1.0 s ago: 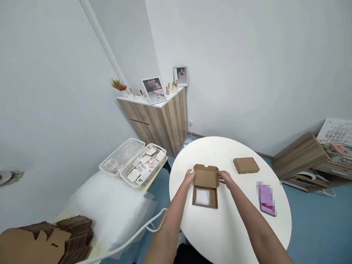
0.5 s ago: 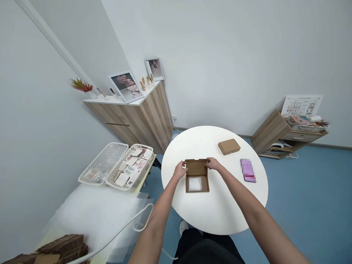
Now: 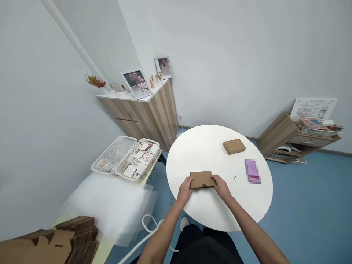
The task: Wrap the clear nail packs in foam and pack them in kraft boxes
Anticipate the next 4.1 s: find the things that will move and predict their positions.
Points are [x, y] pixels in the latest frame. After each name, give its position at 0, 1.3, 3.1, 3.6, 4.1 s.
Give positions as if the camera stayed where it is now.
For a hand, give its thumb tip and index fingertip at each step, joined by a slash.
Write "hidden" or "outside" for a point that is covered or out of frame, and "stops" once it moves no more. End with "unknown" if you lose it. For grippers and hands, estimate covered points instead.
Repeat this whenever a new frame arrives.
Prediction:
small kraft mailer box: [202, 180] [201, 177] [207, 177] [217, 165] [216, 162]
left hand: [190, 188]/[194, 177] [190, 173]/[191, 172] unknown
right hand: [217, 185]/[210, 177] [212, 173]/[210, 171] [219, 187]/[215, 175] [228, 176]/[226, 166] [277, 194]/[272, 192]

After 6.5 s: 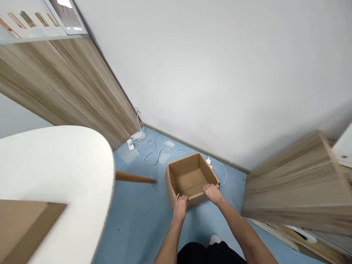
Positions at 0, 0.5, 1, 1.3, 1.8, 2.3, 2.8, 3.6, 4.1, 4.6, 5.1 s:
small kraft mailer box: [25, 229] [25, 229] [25, 229] [25, 229] [25, 229] [25, 229] [25, 229] [25, 229] [25, 229] outside hidden
large open cardboard carton: [191, 180] outside hidden hidden outside outside outside stops
left hand: [185, 202]/[189, 203] outside unknown
right hand: [207, 191]/[204, 193] outside unknown

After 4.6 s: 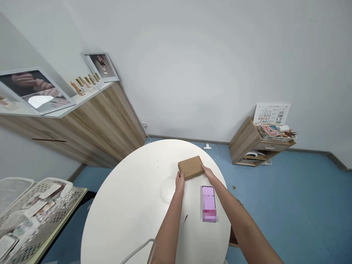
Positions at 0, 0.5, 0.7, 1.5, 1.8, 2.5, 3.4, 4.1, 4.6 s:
small kraft mailer box: [191, 166] [220, 174] [259, 203] [241, 236] [228, 226] [224, 231] [226, 235] stops
small kraft mailer box: [193, 175] [239, 183] [266, 189] [239, 228] [227, 220] [223, 225] [226, 229] stops
clear hinged plastic case: [178, 227] [178, 227] [178, 227] [178, 227] [178, 227] [178, 227] [178, 227] [178, 227] [179, 256]
left hand: [182, 170]/[180, 170] [211, 180]/[207, 175] [254, 206]/[237, 186] [236, 239]/[238, 224] [226, 229]/[227, 217] [222, 228]/[223, 224] [194, 244]/[195, 242] outside/[187, 260] outside/[182, 263]
right hand: [201, 164]/[199, 166] [232, 179]/[230, 173] [271, 208]/[269, 189] [244, 242]/[239, 224] [230, 231]/[226, 217] [222, 231]/[220, 221] [200, 242]/[199, 241] [182, 233]/[181, 226] [191, 261]/[186, 257]

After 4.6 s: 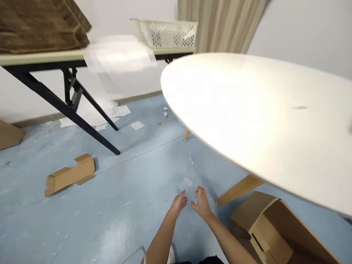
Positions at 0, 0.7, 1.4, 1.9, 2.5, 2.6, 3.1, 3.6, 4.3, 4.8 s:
clear hinged plastic case: [185, 186] [44, 133] outside [208, 35] [199, 18] [199, 18] [199, 18] [199, 18] [208, 37] [207, 53]
card of pink press-on nails: hidden hidden hidden hidden hidden hidden [152, 4] outside [201, 26] [203, 37]

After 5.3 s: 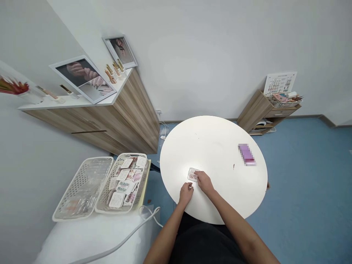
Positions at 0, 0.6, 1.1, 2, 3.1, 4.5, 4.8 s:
clear hinged plastic case: [194, 175] [194, 174] [203, 157] stops
card of pink press-on nails: [193, 175] [199, 164] [203, 157] stops
thin white foam sheet: hidden hidden hidden [109, 246] [141, 224] [198, 173] [197, 171]
left hand: [191, 187]/[192, 183] [189, 190]/[193, 177] [200, 173]/[202, 166] [133, 263]/[129, 255] [142, 241]/[148, 227] [200, 196]/[200, 184] [199, 194]/[200, 183]
right hand: [199, 177]/[194, 173] [198, 188]/[193, 178] [208, 168]/[202, 160] [159, 221]/[150, 220] [151, 214]/[146, 218] [209, 165]/[206, 157] [206, 160]/[203, 151]

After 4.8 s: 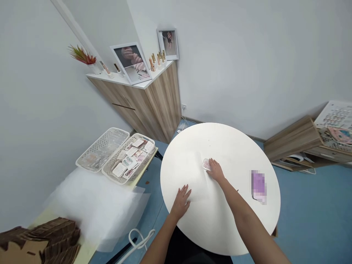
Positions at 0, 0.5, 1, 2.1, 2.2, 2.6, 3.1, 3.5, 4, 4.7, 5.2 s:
clear hinged plastic case: [207, 164] [203, 169] [191, 192] stops
card of pink press-on nails: [207, 164] [203, 169] [191, 192] [191, 196] [191, 196] hidden hidden hidden hidden hidden hidden
thin white foam sheet: [194, 176] [194, 176] [190, 185] [191, 190] [191, 189] [190, 188] [190, 185] [191, 188] [193, 189] [193, 190] [189, 190]
left hand: [187, 201]/[192, 190] [186, 204]/[195, 193] [181, 208]/[184, 204] [183, 195]/[185, 196] [181, 194]/[185, 193] [184, 206]/[193, 195] [185, 200]/[193, 194] [186, 197]/[193, 191] [190, 192]/[190, 192] [192, 204]/[198, 194] [190, 205]/[197, 194]
right hand: [208, 170]/[209, 160] [205, 175]/[204, 164] [195, 200]/[189, 186] [201, 193]/[202, 196] [201, 193]/[202, 196] [202, 193]/[202, 193] [197, 199]/[191, 193] [198, 197]/[193, 194] [199, 193]/[198, 191] [205, 193]/[211, 191] [199, 196]/[197, 194]

